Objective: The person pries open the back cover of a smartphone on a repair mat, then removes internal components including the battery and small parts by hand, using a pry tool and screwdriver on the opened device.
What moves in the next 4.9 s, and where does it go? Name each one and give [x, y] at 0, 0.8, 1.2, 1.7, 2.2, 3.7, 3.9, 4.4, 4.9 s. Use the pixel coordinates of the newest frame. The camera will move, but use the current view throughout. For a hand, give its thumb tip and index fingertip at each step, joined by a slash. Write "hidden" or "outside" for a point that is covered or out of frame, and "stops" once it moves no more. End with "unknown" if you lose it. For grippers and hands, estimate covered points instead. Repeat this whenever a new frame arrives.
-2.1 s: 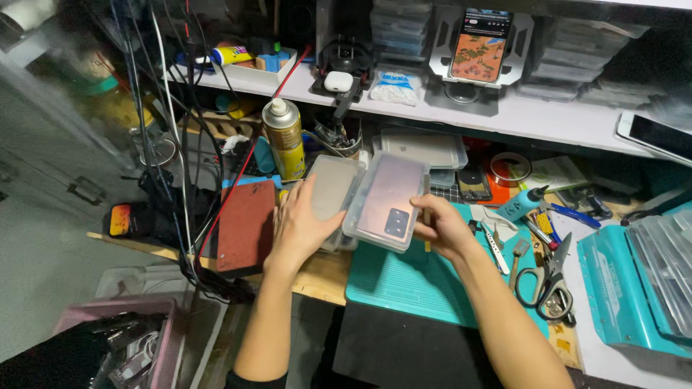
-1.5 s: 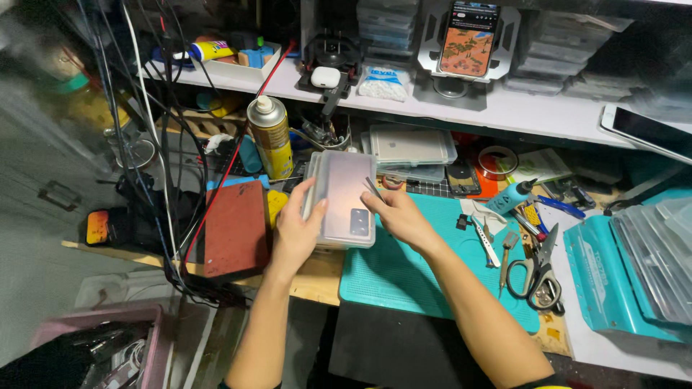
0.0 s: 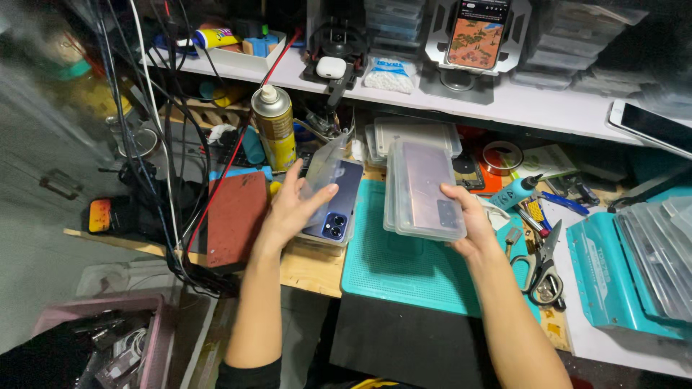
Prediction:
stack of clear cases with pink phone: [426, 190] [378, 198] [442, 196] [448, 192] [443, 194] [335, 183] stops
clear case with dark blue phone: [332, 201] [362, 205] [421, 206] [427, 205] [423, 203] hidden hidden hidden hidden
clear hinged phone parts case: hidden [327, 194] [335, 191] [332, 170] [330, 166] [400, 180] [447, 193] [438, 214] [427, 231]
smartphone body frame: hidden hidden [336, 190] [333, 171] [328, 172] hidden [446, 194] [436, 217] [421, 238]
iridescent phone back cover: hidden hidden [336, 190] [333, 171] [328, 172] hidden [446, 194] [436, 215] [421, 237]
thin metal pry tool: hidden hidden hidden hidden hidden [433, 173] [436, 190] [442, 229] [482, 209]
left hand: [331, 191]/[298, 161] [322, 194]/[321, 175] [364, 222]/[314, 173] [346, 213]/[307, 156] [345, 209]/[296, 156] [394, 218]/[387, 165] [447, 244]/[426, 176] [418, 256]/[424, 198] [407, 224]/[422, 205]
right hand: [447, 186]/[429, 186] [398, 188]/[386, 193] [471, 193]/[453, 193] [482, 192]/[459, 191] [478, 192]/[456, 191] [445, 162]/[434, 175] [495, 190]/[473, 207] [432, 231]/[442, 255] [486, 217]/[489, 231]

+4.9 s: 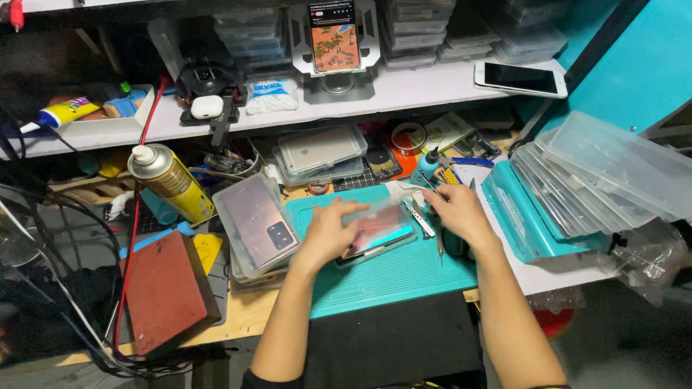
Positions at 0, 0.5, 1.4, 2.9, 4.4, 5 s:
clear hinged phone parts case: [374, 228] [365, 220] [355, 216] stops
smartphone body frame: [375, 232] [375, 232] [371, 234] [358, 209] [353, 211] [347, 210]
iridescent phone back cover: [375, 231] [375, 231] [372, 233] [356, 208] [345, 210] [358, 188]
thin metal pry tool: [419, 187] [406, 210] [402, 206] hidden hidden hidden
left hand: [357, 226]/[364, 203] [337, 205]/[335, 189] [374, 249]/[369, 212] [369, 230]/[339, 184] [362, 219]/[354, 198] [350, 213]/[347, 193]
right hand: [424, 194]/[432, 205] [407, 223]/[413, 220] [405, 211]/[407, 203] [394, 203]/[387, 205] [374, 226]/[365, 211] [391, 192]/[390, 183]

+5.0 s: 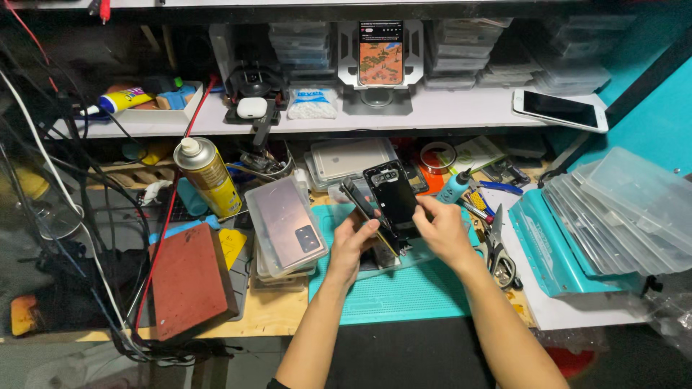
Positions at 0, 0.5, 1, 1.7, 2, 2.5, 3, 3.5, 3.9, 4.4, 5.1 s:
smartphone body frame: [371, 219] [355, 217] [368, 218] [387, 212] [388, 212] [437, 189] [425, 196] [397, 215] [350, 197] [332, 191] [354, 196]
iridescent phone back cover: [395, 199] [379, 193] [380, 204] stops
L-shaped phone motherboard: hidden hidden [345, 200] [377, 192] [359, 200] [380, 213] [388, 220] [384, 238] [390, 220] [389, 215] [449, 192]
left hand: [374, 223]/[372, 203] [341, 215]/[369, 196] [378, 223]/[369, 201] [380, 221]/[371, 200] [370, 215]/[373, 201] [384, 232]/[383, 221] [382, 221]/[380, 215] [388, 223]/[392, 214] [347, 206]/[350, 197] [341, 205]/[327, 185] [333, 200]/[359, 183]
right hand: [418, 207]/[416, 197] [403, 183]/[391, 174] [382, 231]/[379, 207] [403, 236]/[397, 217] [406, 241]/[399, 214] [443, 222]/[440, 197] [434, 229]/[431, 202] [411, 205]/[411, 201] [417, 210]/[415, 205] [381, 235]/[399, 228] [454, 199]/[432, 192]

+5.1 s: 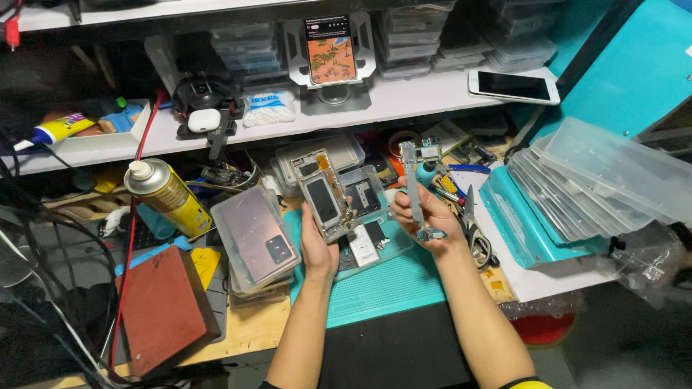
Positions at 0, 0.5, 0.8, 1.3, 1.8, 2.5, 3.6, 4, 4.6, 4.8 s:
smartphone body frame: [324, 196] [337, 196] [339, 195] [346, 200] [350, 201] [353, 201] [353, 217] stops
L-shaped phone motherboard: [416, 180] [418, 183] [406, 183] [353, 184] [356, 184] [359, 185] [356, 199] stops
left hand: [303, 203]/[328, 183] [313, 200]/[345, 183] [316, 200]/[345, 182] [329, 203]/[348, 189] [333, 204]/[350, 189] [335, 205]/[350, 187] [321, 185]/[332, 203] [345, 192]/[346, 183] [334, 192]/[337, 184] [334, 194]/[336, 186]
right hand: [422, 186]/[400, 182] [419, 194]/[405, 183] [404, 197]/[397, 187] [360, 206]/[366, 191] [360, 202]/[368, 186] [363, 199]/[371, 186] [361, 211]/[368, 200] [365, 206]/[373, 196] [385, 222]/[376, 201] [383, 229]/[373, 204]

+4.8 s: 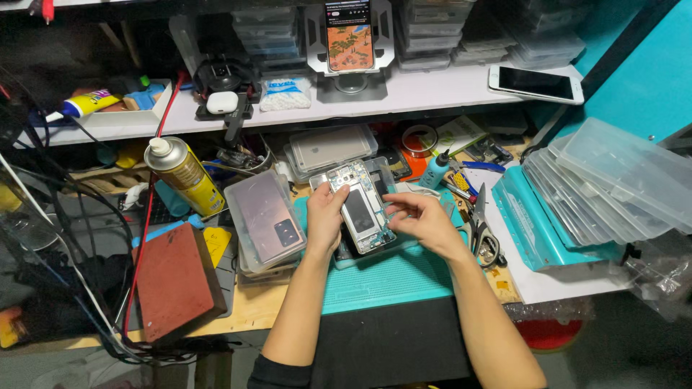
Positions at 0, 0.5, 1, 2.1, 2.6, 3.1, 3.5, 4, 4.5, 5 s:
smartphone body frame: [361, 206] [361, 207] [363, 203] [365, 197] [370, 189] [349, 185] [355, 184] [359, 185] stops
L-shaped phone motherboard: [367, 191] [367, 192] [367, 188] [366, 180] [376, 173] [414, 165] [385, 170] [379, 174] [377, 173] [373, 173]
left hand: [345, 186]/[349, 178] [347, 186]/[349, 177] [369, 198]/[353, 179] [373, 194]/[355, 181] [371, 192]/[381, 184] [328, 181]/[357, 165] [334, 181]/[364, 167] [339, 184]/[363, 173] [338, 183]/[365, 173] [341, 185]/[368, 176]
right hand: [392, 224]/[384, 199] [388, 216]/[385, 208] [392, 205]/[388, 198] [379, 201]/[387, 189] [385, 195]/[390, 191] [410, 181]/[410, 176] [380, 189]/[389, 178] [377, 189]/[386, 179] [377, 190]/[385, 179] [375, 194]/[384, 182]

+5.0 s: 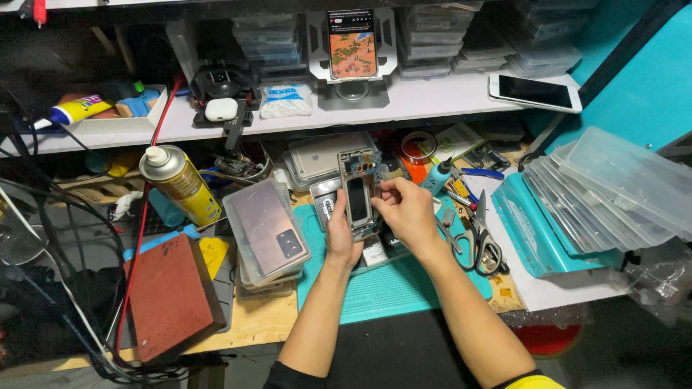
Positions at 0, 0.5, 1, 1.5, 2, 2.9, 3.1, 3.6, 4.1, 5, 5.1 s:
smartphone body frame: [359, 194] [362, 196] [363, 197] [364, 198] [357, 195] [380, 208] [381, 210] [388, 214] [389, 216] [386, 213] [384, 213]
L-shaped phone motherboard: [372, 179] [373, 180] [373, 181] [372, 181] [365, 181] [390, 192] [392, 194] [400, 199] [400, 201] [396, 197] [395, 197]
left hand: [339, 191]/[366, 182] [344, 193]/[370, 183] [343, 194]/[370, 186] [347, 194]/[374, 184] [331, 192]/[363, 178] [354, 200]/[382, 201] [357, 201]/[384, 205] [369, 204]/[395, 210] [369, 204]/[402, 213] [362, 199]/[399, 204] [361, 199]/[397, 202]
right hand: [374, 200]/[383, 188] [374, 200]/[383, 189] [374, 201]/[384, 194] [374, 201]/[382, 193] [392, 188]/[389, 189] [392, 190]/[387, 184] [394, 191]/[391, 189] [396, 174]/[391, 166] [392, 175]/[393, 173] [410, 175]/[398, 164] [409, 176]/[399, 166]

